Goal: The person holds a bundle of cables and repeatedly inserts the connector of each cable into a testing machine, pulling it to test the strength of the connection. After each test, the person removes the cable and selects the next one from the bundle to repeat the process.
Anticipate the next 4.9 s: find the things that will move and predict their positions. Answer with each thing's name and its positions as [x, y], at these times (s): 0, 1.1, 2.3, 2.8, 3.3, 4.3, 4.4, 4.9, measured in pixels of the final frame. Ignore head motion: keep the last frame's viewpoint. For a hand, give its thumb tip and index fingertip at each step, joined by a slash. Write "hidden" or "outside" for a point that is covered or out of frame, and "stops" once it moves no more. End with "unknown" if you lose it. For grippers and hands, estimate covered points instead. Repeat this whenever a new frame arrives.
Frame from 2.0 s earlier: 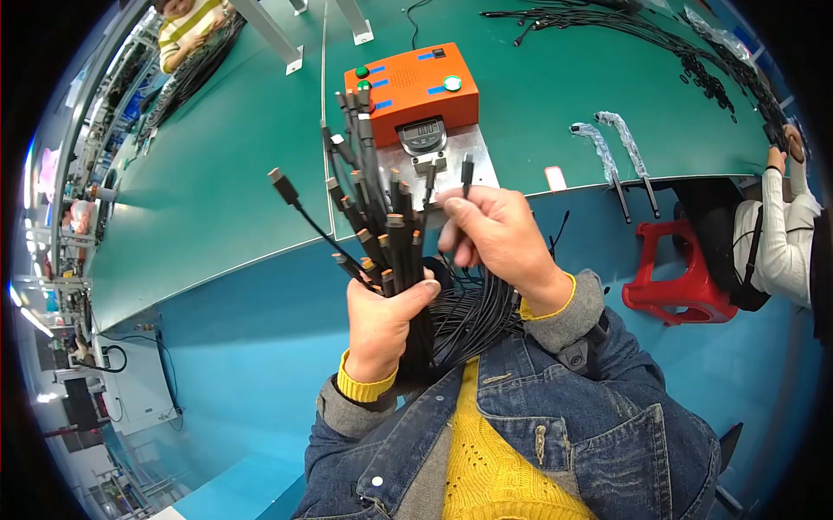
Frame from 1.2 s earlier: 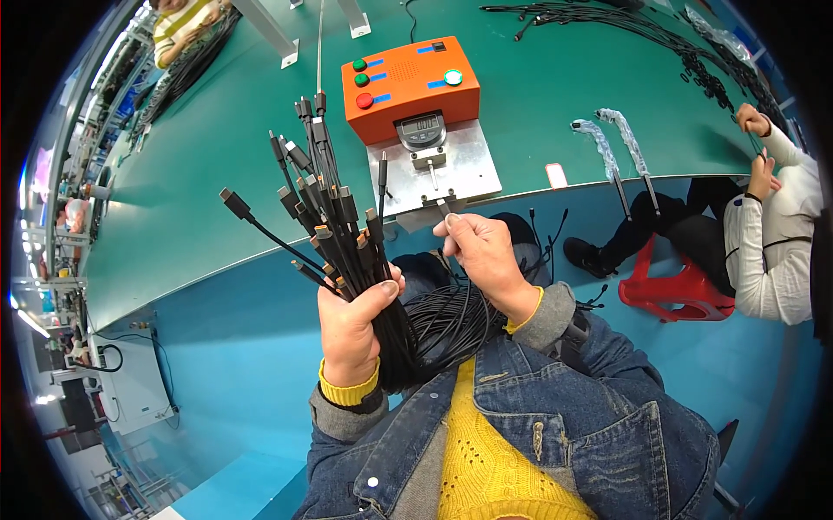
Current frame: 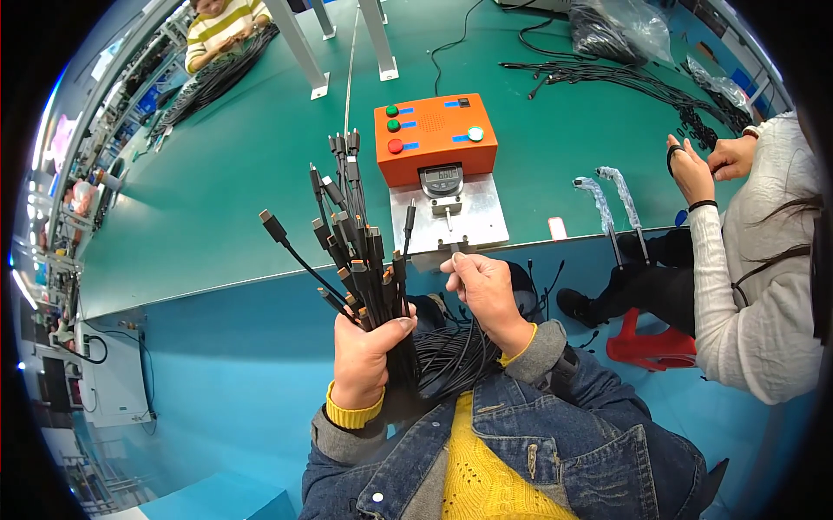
black cable: hidden [430, 297] [462, 301] [461, 300] [460, 299] hidden hidden hidden
left hand: [407, 321]/[401, 297] [431, 319]/[421, 292] [393, 316]/[376, 282] [387, 321]/[377, 273] [394, 315]/[379, 272] [396, 309]/[376, 274] [390, 309]/[367, 272] [397, 314]/[378, 272]

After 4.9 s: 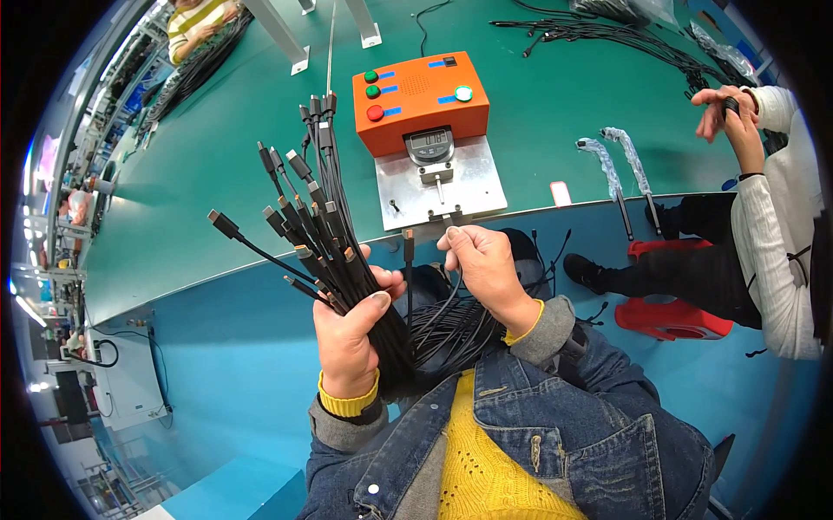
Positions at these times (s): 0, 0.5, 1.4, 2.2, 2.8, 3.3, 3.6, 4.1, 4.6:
bundle of black cables: [363, 294] [367, 297] [365, 295] [383, 300] [360, 301] [376, 307] [382, 307] [347, 290] [349, 290]
black cable: hidden hidden hidden [431, 257] [497, 280] [499, 295] [497, 288] [466, 280] [461, 278]
left hand: [385, 296]/[362, 251] [391, 301]/[372, 251] [389, 300]/[371, 251] [403, 307]/[382, 255] [383, 302]/[360, 252] [397, 306]/[376, 256] [402, 310]/[378, 259] [368, 290]/[343, 242] [368, 291]/[344, 243]
right hand: [450, 232]/[440, 250] [447, 227]/[437, 245] [446, 225]/[436, 243] [440, 252]/[441, 242] [493, 249]/[492, 236] [511, 289]/[504, 275] [506, 268]/[495, 272] [451, 235]/[447, 249] [448, 233]/[443, 247]

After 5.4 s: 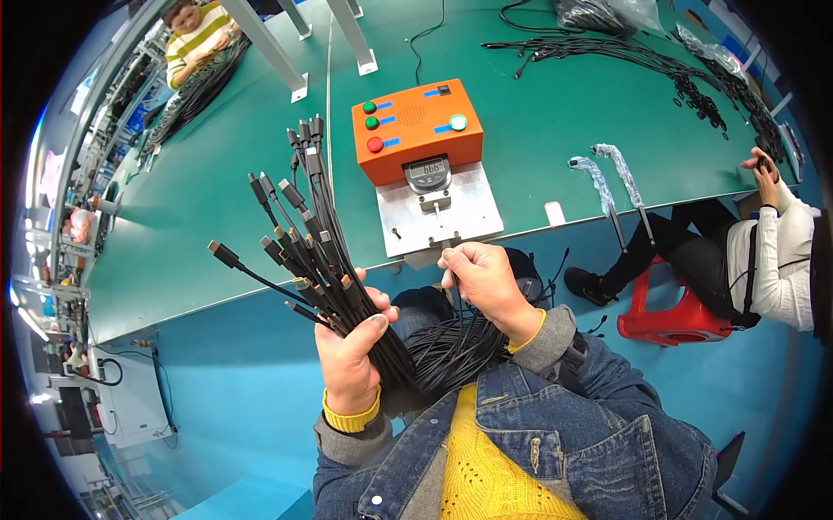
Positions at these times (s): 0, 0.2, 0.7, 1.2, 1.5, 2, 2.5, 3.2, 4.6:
bundle of black cables: [362, 316] [362, 318] [376, 336] [413, 352] [409, 359] [399, 352] [371, 338] [382, 340] [390, 349]
black cable: [458, 294] [458, 294] [482, 309] hidden hidden hidden hidden hidden hidden
black cable: hidden hidden hidden hidden [406, 284] [448, 287] [489, 294] [461, 298] hidden
left hand: [382, 318]/[357, 274] [384, 321]/[359, 276] [402, 337]/[382, 292] [437, 355]/[426, 328] [438, 365]/[429, 341] [426, 353]/[416, 335] [395, 340]/[386, 319] [404, 340]/[396, 326] [415, 351]/[402, 332]
right hand: [447, 251]/[440, 267] [447, 250]/[440, 267] [469, 278]/[474, 287] [426, 266]/[421, 252] [412, 291]/[413, 280] [456, 268]/[445, 276] [485, 257]/[470, 266] [449, 260]/[442, 268] unknown

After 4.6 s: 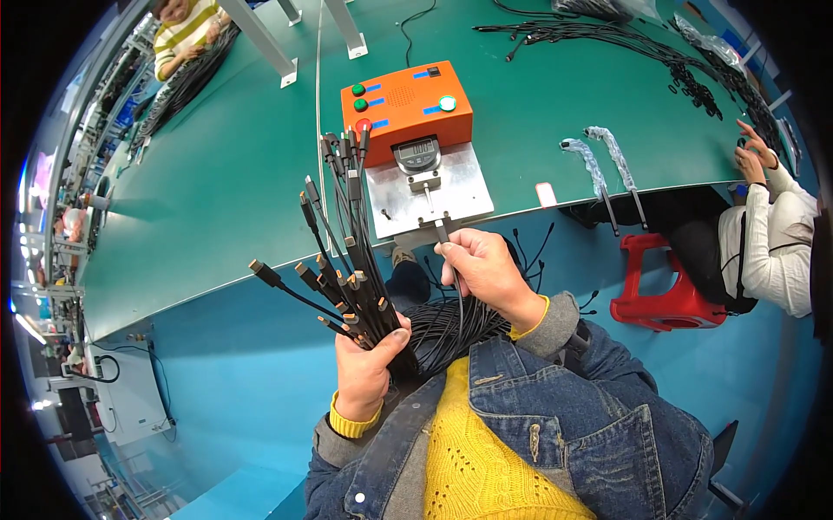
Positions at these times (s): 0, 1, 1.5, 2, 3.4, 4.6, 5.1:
black cable: hidden hidden hidden hidden [493, 174] [486, 292] [488, 292]
left hand: [406, 331]/[393, 312] [407, 331]/[396, 314] [408, 333]/[395, 315] [407, 333]/[397, 315] [417, 337]/[408, 327] [406, 339]/[395, 325] [406, 342]/[396, 323]

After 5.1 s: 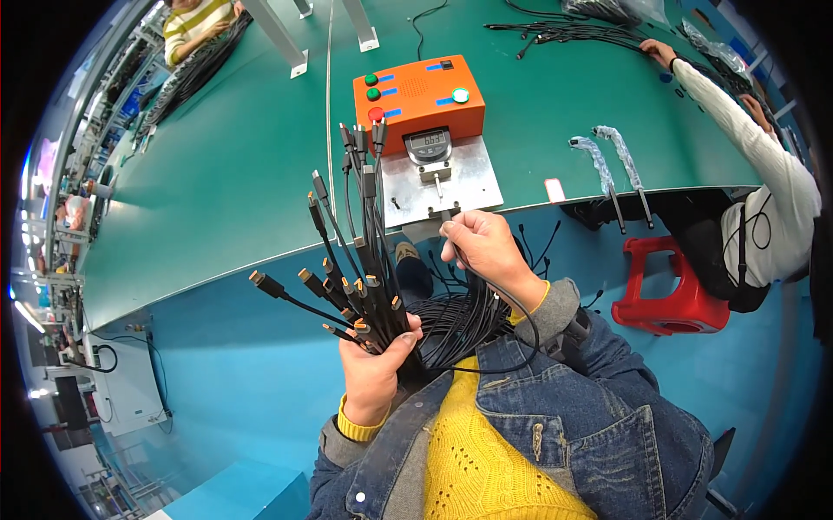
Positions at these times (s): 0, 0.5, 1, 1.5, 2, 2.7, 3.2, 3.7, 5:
black cable: hidden hidden hidden [466, 201] [491, 294] [480, 299] [477, 294] [477, 293] hidden
left hand: [412, 332]/[403, 313] [412, 332]/[401, 310] [428, 332]/[415, 310] [430, 329]/[416, 312] [396, 319]/[380, 299] [406, 329]/[393, 309] [405, 333]/[392, 308] [410, 336]/[394, 307] [423, 326]/[408, 305]

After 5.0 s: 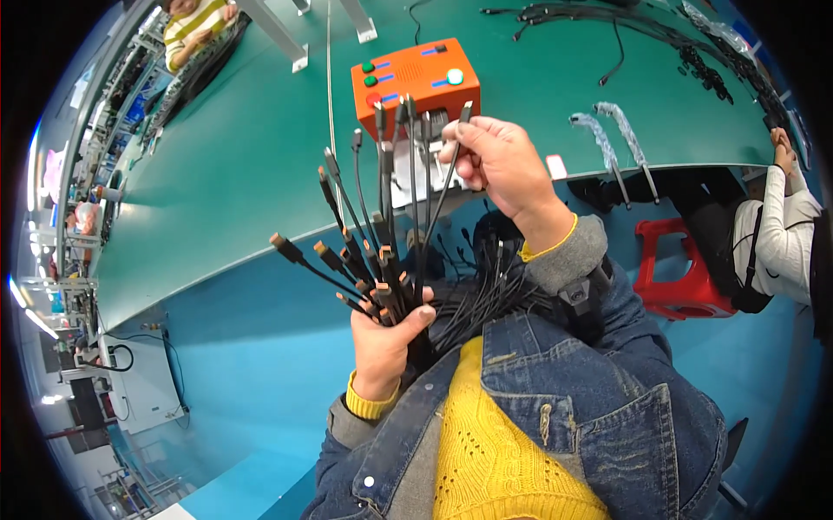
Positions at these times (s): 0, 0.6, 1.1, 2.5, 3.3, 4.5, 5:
bundle of black cables: [402, 309] [367, 303] [372, 312] [382, 313] [382, 316] stops
black cable: [450, 173] [477, 243] [463, 257] [487, 262] hidden hidden hidden
black cable: hidden [440, 206] [432, 206] [452, 216] [472, 260] [465, 251] [465, 252]
left hand: [426, 304]/[410, 283] [386, 290]/[371, 277] [388, 301]/[368, 284] [403, 305]/[386, 289] [403, 307]/[384, 291] [408, 311]/[397, 302] [409, 312]/[397, 300]
right hand: [455, 122]/[440, 137] [487, 197]/[472, 206] [455, 214]/[444, 230] [465, 217]/[467, 232] [450, 221]/[444, 235] [446, 205]/[439, 217] [448, 207]/[443, 222]

